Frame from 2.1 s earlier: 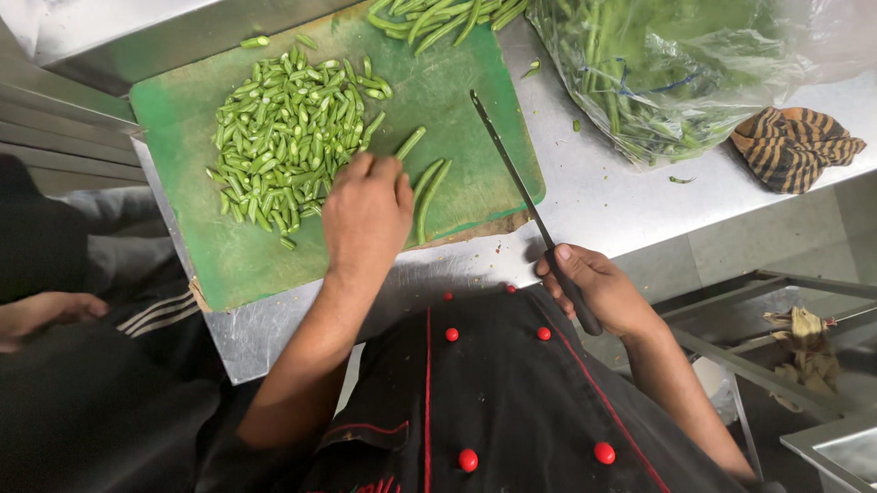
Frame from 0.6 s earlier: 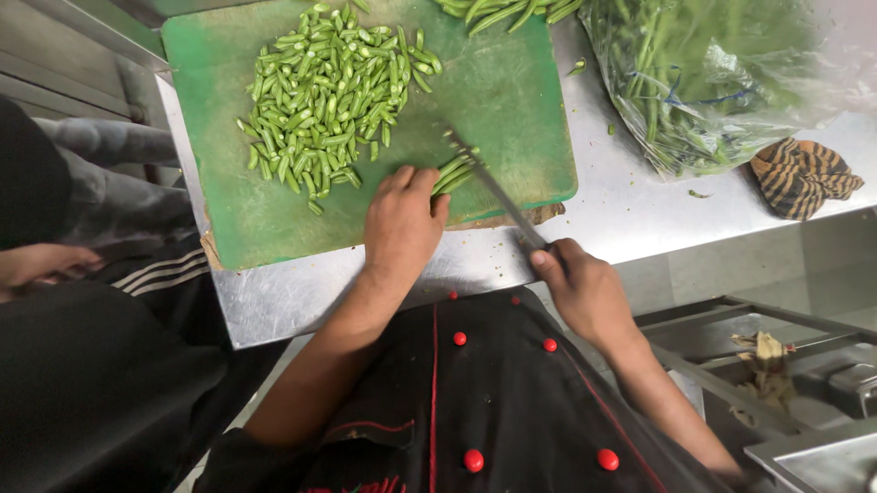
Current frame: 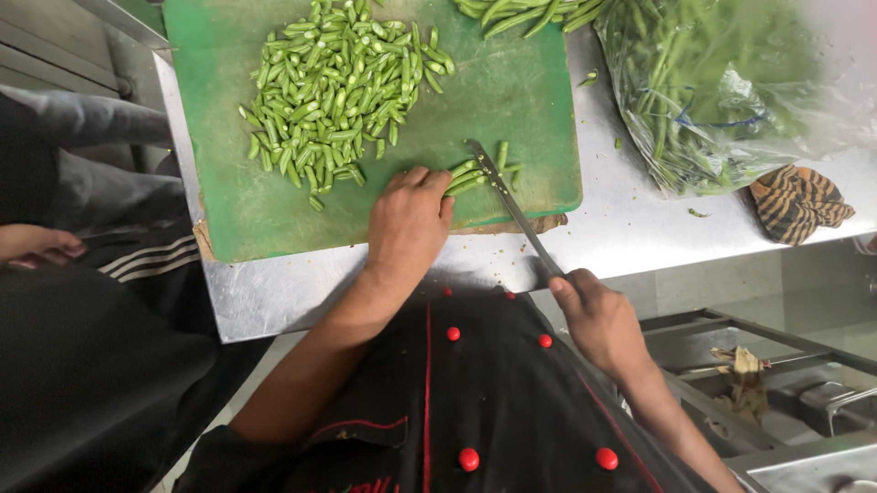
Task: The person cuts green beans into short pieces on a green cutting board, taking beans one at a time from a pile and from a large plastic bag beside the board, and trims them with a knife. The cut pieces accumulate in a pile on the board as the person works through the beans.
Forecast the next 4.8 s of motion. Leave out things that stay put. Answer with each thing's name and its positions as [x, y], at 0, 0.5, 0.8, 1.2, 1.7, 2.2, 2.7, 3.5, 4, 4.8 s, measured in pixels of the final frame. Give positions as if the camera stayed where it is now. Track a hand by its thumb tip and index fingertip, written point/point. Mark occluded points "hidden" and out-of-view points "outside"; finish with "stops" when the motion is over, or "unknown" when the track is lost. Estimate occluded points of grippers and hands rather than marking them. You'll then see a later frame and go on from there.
long black-handled knife: [526, 227] [510, 233] [512, 232] [467, 213] [507, 231] [485, 229] [524, 242] [490, 230] [543, 239] [629, 173]
small bunch of green beans: [460, 178] [455, 183] [450, 187] [440, 188] [439, 188] [442, 186] [450, 186] [445, 187] [473, 178] hidden
left hand: [449, 201]/[446, 179] [448, 205]/[440, 184] [452, 212]/[438, 179] [441, 208]/[433, 194] [442, 212]/[431, 186] [440, 205]/[436, 196] [450, 206]/[442, 195] [434, 205]/[431, 201] [418, 198]/[419, 179] outside
right hand: [555, 277]/[570, 286] [540, 281]/[558, 286] [552, 279]/[552, 300] [505, 263]/[528, 266] [548, 281]/[555, 292] [522, 271]/[539, 270] [567, 287]/[562, 313] [535, 261]/[549, 269] [587, 270]/[565, 300] [646, 222]/[600, 240]

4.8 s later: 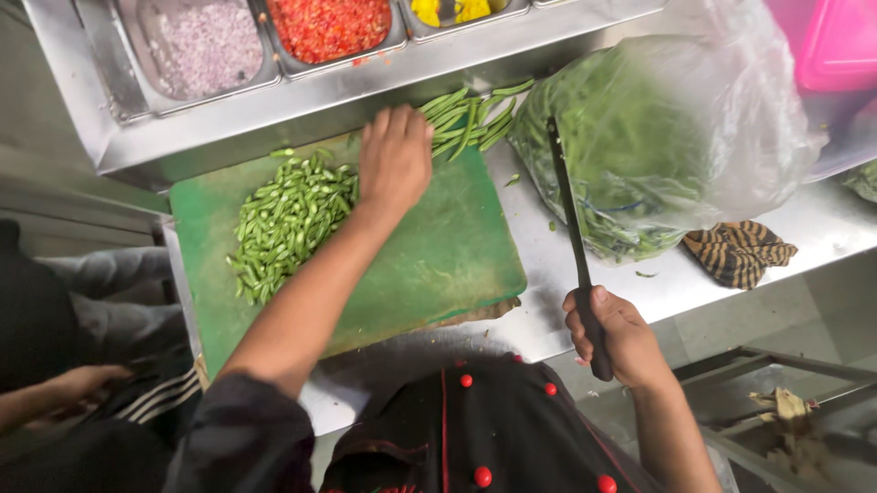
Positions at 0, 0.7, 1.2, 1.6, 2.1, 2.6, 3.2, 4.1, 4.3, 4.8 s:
long black-handled knife: [577, 246] [558, 251] [534, 274] [528, 286] [528, 294] [521, 291] [497, 306] [474, 305] [491, 303] [484, 313]
pair of green beans: hidden [407, 137] [415, 240] [399, 234] [393, 251] [394, 247] [375, 287] [415, 279] [417, 282] [413, 287]
straight green bean: hidden hidden [429, 245] [417, 241] [417, 241] [417, 241] [431, 226] [448, 203] stops
left hand: [432, 128]/[422, 122] [424, 129]/[403, 128] [415, 253]/[397, 258] [396, 237]/[381, 242] [393, 264]/[373, 261] [397, 263]/[378, 260] [376, 303]/[368, 283] [411, 298]/[409, 283] stops
right hand: [601, 290]/[568, 310] [581, 284]/[555, 304] [561, 304]/[544, 327] [555, 317]/[537, 341] [554, 323]/[536, 346] [550, 321]/[533, 343] [522, 323]/[523, 349] [509, 341]/[529, 338] [528, 336]/[550, 332] [519, 347]/[539, 344]

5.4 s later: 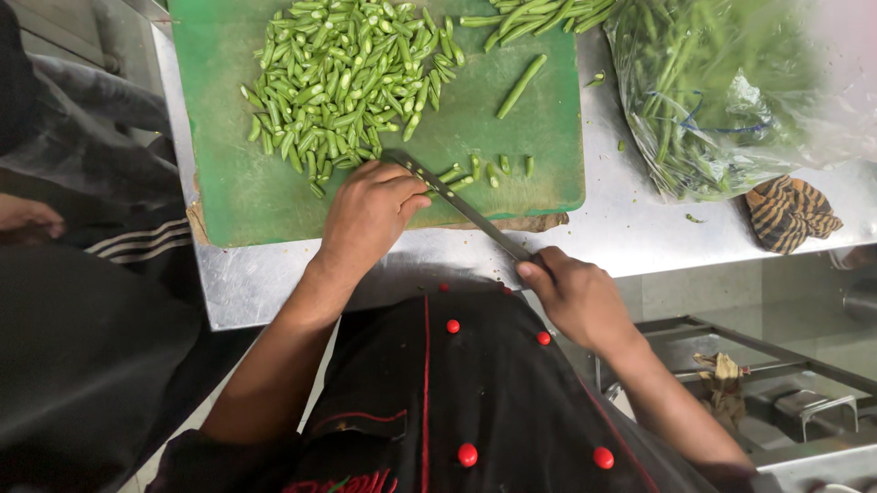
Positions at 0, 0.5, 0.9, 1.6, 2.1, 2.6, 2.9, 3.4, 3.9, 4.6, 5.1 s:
long black-handled knife: [488, 227] [503, 234] [510, 241] [505, 230] [474, 226] [555, 250] [614, 205] [608, 187] [609, 207] [569, 224] [529, 226]
pair of green beans: [434, 183] [432, 188] [428, 189] [435, 185] [438, 186] [467, 174] hidden hidden hidden hidden hidden
small bunch of green beans: hidden hidden hidden hidden hidden hidden hidden hidden [555, 1] [464, 133] [469, 170]
left hand: [428, 205]/[423, 187] [423, 207]/[420, 201] [425, 203]/[421, 196] [430, 206]/[420, 187] [423, 203]/[424, 195] [425, 200]/[424, 180] [513, 182]/[519, 171] [481, 112]/[470, 99] outside [454, 140]/[447, 130] [460, 189]/[460, 165]
right hand: [526, 267]/[543, 270] [540, 275]/[556, 277] [548, 278]/[562, 276] [542, 270]/[547, 287] [517, 261]/[530, 272] [594, 282]/[573, 307] [644, 257]/[598, 277] [628, 234]/[583, 252] [627, 247]/[586, 263] [583, 258]/[558, 278] [548, 261]/[544, 285]

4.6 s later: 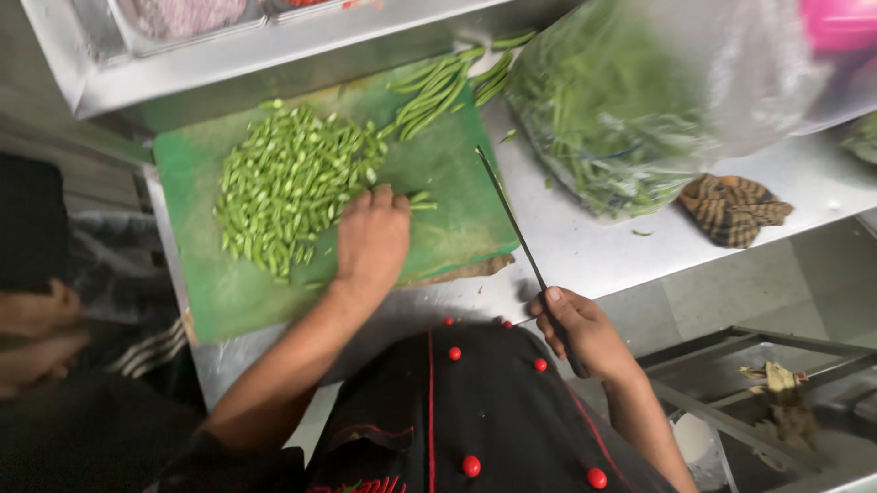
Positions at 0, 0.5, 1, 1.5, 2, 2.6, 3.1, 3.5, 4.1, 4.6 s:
long black-handled knife: [532, 262] [495, 271] [468, 268] [490, 286] [511, 295] [479, 287] [483, 281] [493, 285] [545, 236] [551, 233]
small bunch of green beans: [414, 203] [422, 233] [422, 235] [418, 240] [410, 249] [406, 250] [397, 259] [401, 256] hidden hidden
left hand: [406, 210]/[399, 204] [419, 251]/[414, 231] [417, 254]/[411, 242] [416, 257]/[409, 255] [415, 270]/[401, 249] [403, 268]/[399, 265] [400, 276]/[392, 265] [400, 268]/[395, 262] [465, 261]/[470, 243] [420, 134]/[411, 127]
right hand: [552, 291]/[535, 315] [517, 301]/[524, 324] [503, 307]/[526, 309] [520, 317]/[542, 323] [544, 326]/[545, 346] [516, 315]/[530, 314] [534, 306]/[555, 326] [540, 302]/[565, 320] [581, 276]/[559, 303] [579, 277]/[552, 299]

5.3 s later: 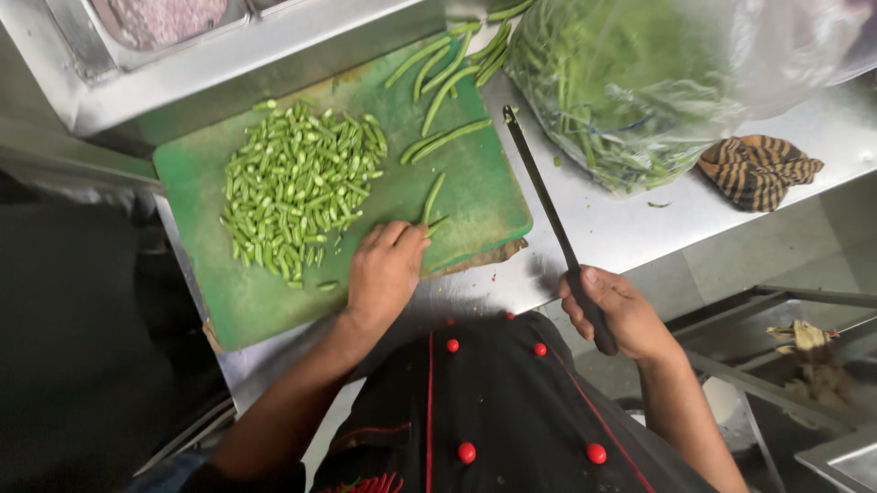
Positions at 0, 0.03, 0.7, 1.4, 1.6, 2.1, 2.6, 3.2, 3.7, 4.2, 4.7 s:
long black-handled knife: [560, 233] [557, 232] [525, 268] [476, 259] [513, 257] [502, 271] [483, 275] [482, 282] [532, 272] [477, 280] [513, 277]
pair of green beans: [429, 216] [429, 217] [414, 239] [426, 237] [427, 237] [421, 246] [415, 249] [407, 253] [405, 255] [402, 253] [415, 246]
left hand: [428, 243]/[425, 230] [427, 245]/[422, 231] [412, 258]/[400, 234] [422, 258]/[419, 241] [421, 256]/[417, 242] [422, 260]/[415, 254] [411, 268]/[402, 260] [410, 269]/[402, 268] [413, 269]/[401, 252] [392, 262]/[386, 263] [389, 247]/[387, 250]
right hand: [588, 272]/[564, 294] [586, 272]/[563, 295] [551, 284]/[546, 310] [513, 293]/[539, 292] [544, 287]/[567, 288] [533, 298]/[552, 295] [521, 303]/[541, 300] [523, 302]/[543, 303] [565, 296]/[580, 316] [521, 301]/[547, 315] [548, 293]/[558, 323]

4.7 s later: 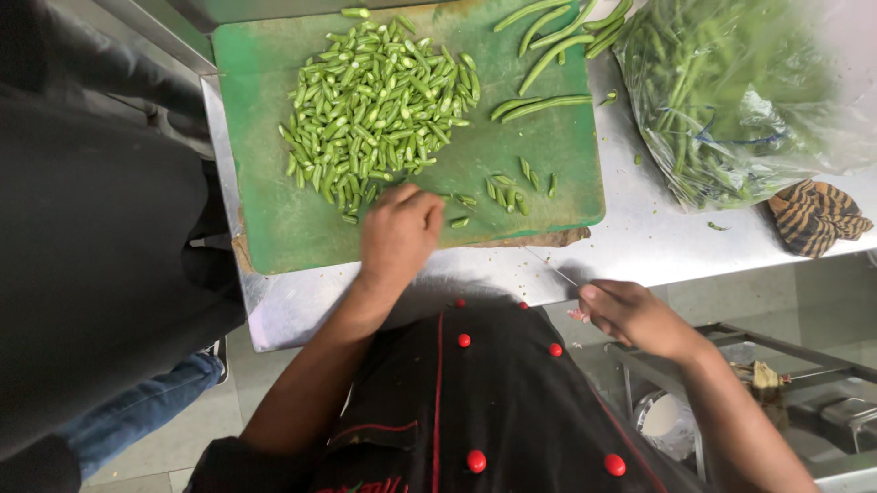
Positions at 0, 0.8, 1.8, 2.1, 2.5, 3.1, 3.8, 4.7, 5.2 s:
long black-handled knife: [547, 264] [606, 240] [604, 247] [576, 245] [576, 251] [593, 283] [540, 245] [555, 257] [538, 266]
slender green bean: [515, 104] [515, 104] [486, 119] [501, 182] [500, 169] [520, 195] [443, 197] [449, 206] [449, 204]
long curved green bean: [545, 103] [545, 103] [523, 104] [526, 133] [514, 131] stops
left hand: [436, 205]/[433, 206] [419, 197]/[421, 183] [492, 129]/[491, 103] [521, 204]/[519, 192] [486, 180]/[487, 168] [506, 204]/[507, 195] [437, 205]/[428, 193] [433, 217]/[438, 205] [426, 210]/[426, 204]
right hand: [581, 288]/[578, 318] [627, 271]/[592, 291] [617, 280]/[587, 294] [599, 287]/[587, 294] [600, 300]/[593, 299] [627, 317]/[616, 313] [572, 277]/[566, 278] [593, 288]/[592, 294] [567, 287]/[570, 307]

